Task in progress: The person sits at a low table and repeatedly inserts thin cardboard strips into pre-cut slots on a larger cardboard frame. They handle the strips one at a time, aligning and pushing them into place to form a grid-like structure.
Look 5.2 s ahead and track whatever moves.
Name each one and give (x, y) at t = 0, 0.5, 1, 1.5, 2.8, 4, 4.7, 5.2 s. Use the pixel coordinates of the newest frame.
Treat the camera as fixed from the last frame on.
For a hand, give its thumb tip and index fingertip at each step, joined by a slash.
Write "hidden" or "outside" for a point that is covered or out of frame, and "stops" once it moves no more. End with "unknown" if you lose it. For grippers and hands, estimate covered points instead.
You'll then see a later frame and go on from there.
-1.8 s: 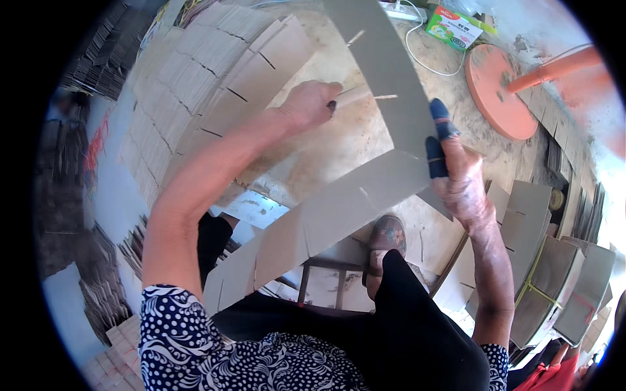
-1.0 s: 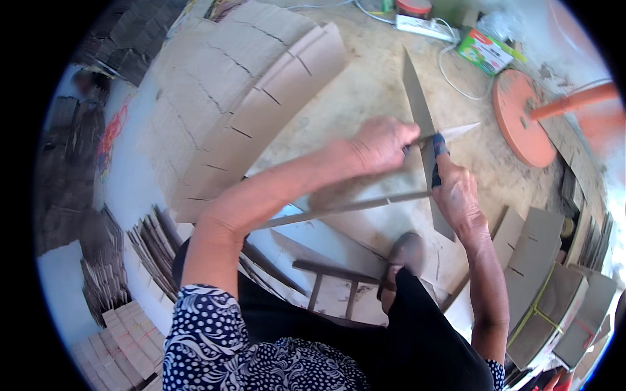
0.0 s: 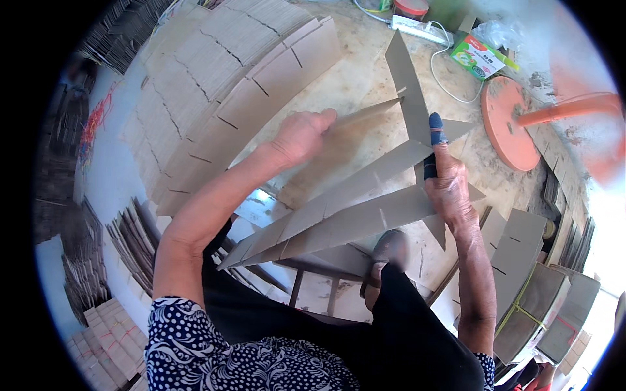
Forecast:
short slotted cardboard strip: (417, 122) (431, 121) (422, 120) (425, 116) (428, 114) (501, 152) (508, 155) (484, 156)
long slotted cardboard strip: (347, 225) (355, 226) (351, 227) (372, 242) (385, 214) (445, 218) (411, 222) (392, 228)
long slotted cardboard strip: (337, 195) (347, 192) (342, 191) (356, 210) (393, 172) (421, 165) (407, 176) (362, 196)
long slotted cardboard strip: (313, 142) (325, 116) (325, 112) (330, 117) (310, 124) (410, 125) (374, 120) (337, 125)
short slotted cardboard strip: hidden hidden hidden hidden hidden (474, 256) (506, 277) (538, 250)
left hand: (316, 130)/(323, 124) (333, 115)/(342, 109) (339, 110)/(344, 104) (349, 103)/(357, 99) (345, 231)/(366, 215) (375, 264)/(376, 249) (297, 263)/(298, 251) (302, 266)/(307, 251)
right hand: (437, 172)/(435, 119) (450, 173)/(452, 121) (438, 170)/(437, 118) (443, 180)/(448, 126) (451, 140)/(443, 114) (434, 303)/(453, 283) (484, 318)/(489, 317) (503, 310)/(513, 305)

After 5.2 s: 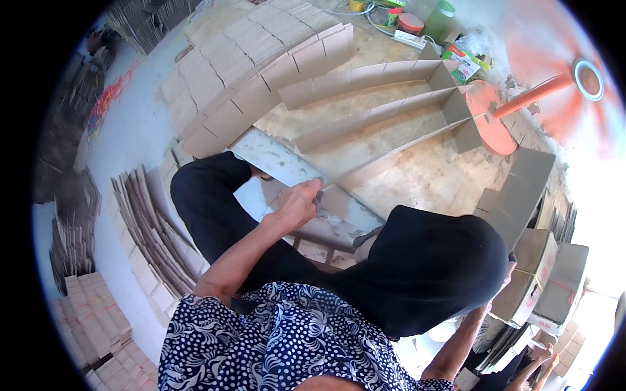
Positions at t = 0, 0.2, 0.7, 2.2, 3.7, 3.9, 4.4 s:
short slotted cardboard strip: (452, 100) (444, 87) hidden (444, 145) stops
long slotted cardboard strip: (391, 156) (383, 156) (354, 162) (379, 157) stops
long slotted cardboard strip: (372, 117) (373, 119) (342, 132) (316, 159) stops
long slotted cardboard strip: (357, 80) (355, 80) (327, 85) (363, 74) (354, 99) (351, 97) (295, 130)
short slotted cardboard strip: (516, 195) (495, 142) (430, 107) (343, 118) (328, 130) (326, 134) (278, 165)
left hand: (311, 199)/(318, 186) (314, 184)/(320, 176) (321, 176)/(323, 171) (303, 94)/(297, 69) (287, 116)/(291, 111) (288, 112)/(291, 106) (310, 134)/(310, 122)
right hand: (495, 256)/(504, 251) (496, 212)/(497, 206) (456, 141)/(451, 129) (363, 166)/(370, 150) (366, 192)/(359, 152) (367, 188)/(356, 154) (420, 150)/(427, 137)

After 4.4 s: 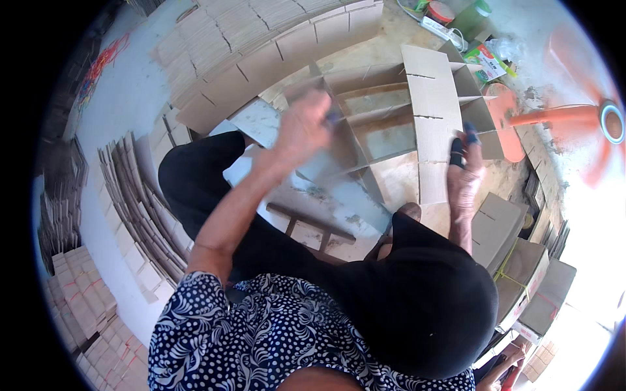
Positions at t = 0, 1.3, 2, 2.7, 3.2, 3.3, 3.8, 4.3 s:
long slotted cardboard strip: (381, 161) (364, 175) (355, 176) (357, 181) (354, 183) (357, 179) (354, 183) (352, 185)
short slotted cardboard strip: (433, 119) (381, 138) (344, 129) (349, 136) (332, 138) stops
left hand: (325, 117)/(327, 103) (328, 190)/(330, 186) (331, 193)/(332, 186) (330, 198)/(332, 192) (331, 197)/(334, 190) (333, 192)/(336, 187) (330, 200)/(333, 194) (327, 201)/(331, 195)
right hand: (441, 149)/(450, 137) (438, 191)/(435, 146) (418, 177)/(405, 144) (414, 185)/(401, 151) (387, 191)/(379, 177) (383, 190)/(378, 176) (383, 198)/(369, 169) (382, 200)/(365, 173)

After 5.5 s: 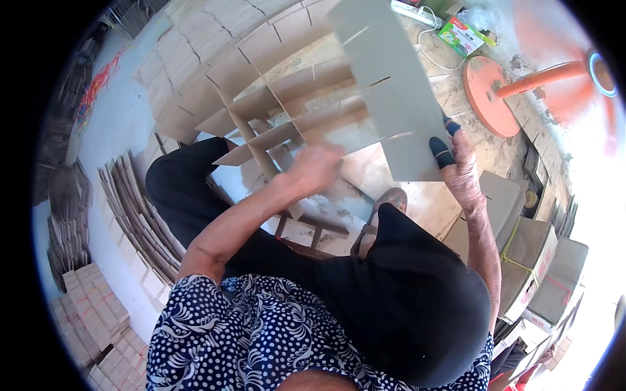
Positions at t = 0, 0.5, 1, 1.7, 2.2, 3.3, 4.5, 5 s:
short slotted cardboard strip: (438, 120) (438, 120) (438, 120) (438, 120) (438, 120) hidden (426, 110) hidden
long slotted cardboard strip: (357, 151) (359, 148) (355, 146) (357, 153) (363, 156) (332, 167) (347, 163) (375, 165)
long slotted cardboard strip: (328, 113) (328, 113) (328, 113) (328, 113) (328, 113) (328, 113) (324, 126) hidden
long slotted cardboard strip: (308, 80) (308, 80) (308, 80) (308, 80) (308, 80) (308, 80) (303, 94) hidden
short slotted cardboard strip: (291, 119) (291, 119) (291, 119) (291, 119) (291, 119) (291, 119) (291, 135) hidden
short slotted cardboard strip: (391, 88) (355, 87) (339, 96) (336, 122) (323, 120) (323, 120) (326, 124) hidden
short slotted cardboard strip: hidden (494, 203) (494, 203) (494, 203) (486, 235) (422, 99) (399, 111) hidden
left hand: (331, 167)/(332, 162) (338, 164)/(341, 157) (338, 162)/(342, 156) (323, 163)/(327, 158) (316, 167)/(318, 163) (372, 164)/(372, 158) (285, 221)/(303, 198) (308, 155)/(321, 148)
right hand: (435, 147)/(440, 122) (419, 142)/(410, 104) (396, 154)/(381, 121) (389, 177)/(390, 156) (483, 258)/(495, 247) (449, 125)/(445, 93) (366, 104)/(366, 86) (472, 251)/(485, 247)

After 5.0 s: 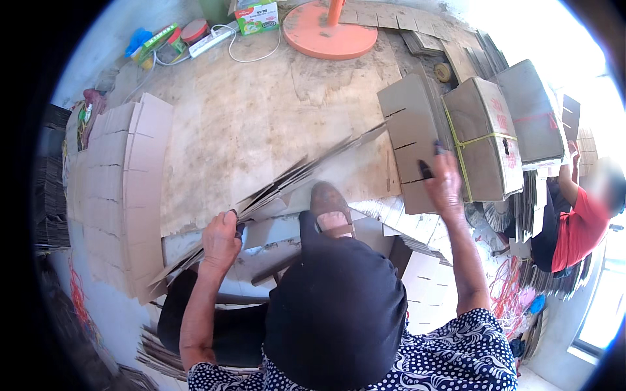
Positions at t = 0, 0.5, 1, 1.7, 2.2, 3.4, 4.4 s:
long slotted cardboard strip: (279, 188) (76, 271) (165, 351) hidden hidden hidden hidden
short slotted cardboard strip: (411, 145) (408, 130) (346, 110) (227, 92) (139, 99) (202, 97) (211, 103)
long slotted cardboard strip: (145, 191) (145, 191) (145, 191) (149, 177) (162, 180) (224, 181) (208, 198)
left hand: (229, 230)/(231, 218) (101, 318)/(90, 319) (181, 367)/(177, 371) (140, 178)/(128, 169) (149, 158)/(147, 155) (229, 142)/(228, 135) (133, 162)/(131, 154)
right hand: (423, 169)/(430, 155) (454, 160)/(456, 150) (445, 152)/(447, 143) (266, 82)/(272, 59) (195, 98)/(171, 71) (263, 120)/(240, 96) (253, 110)/(241, 95)

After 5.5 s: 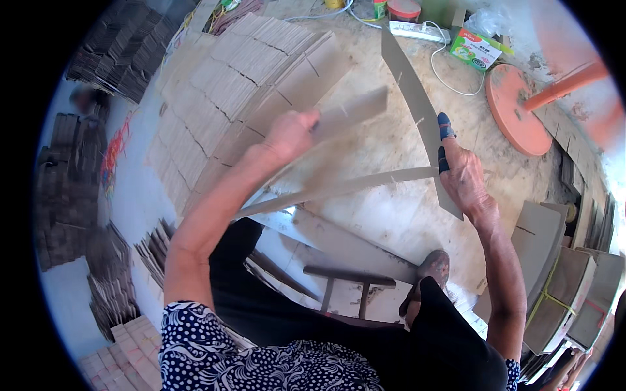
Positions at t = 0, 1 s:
short slotted cardboard strip: (423, 122) (436, 146)
long slotted cardboard strip: (337, 188) (363, 216)
long slotted cardboard strip: (293, 145) (319, 197)
left hand: (305, 128)/(312, 123) (408, 159)/(415, 152)
right hand: (452, 166)/(445, 126) (463, 198)/(458, 162)

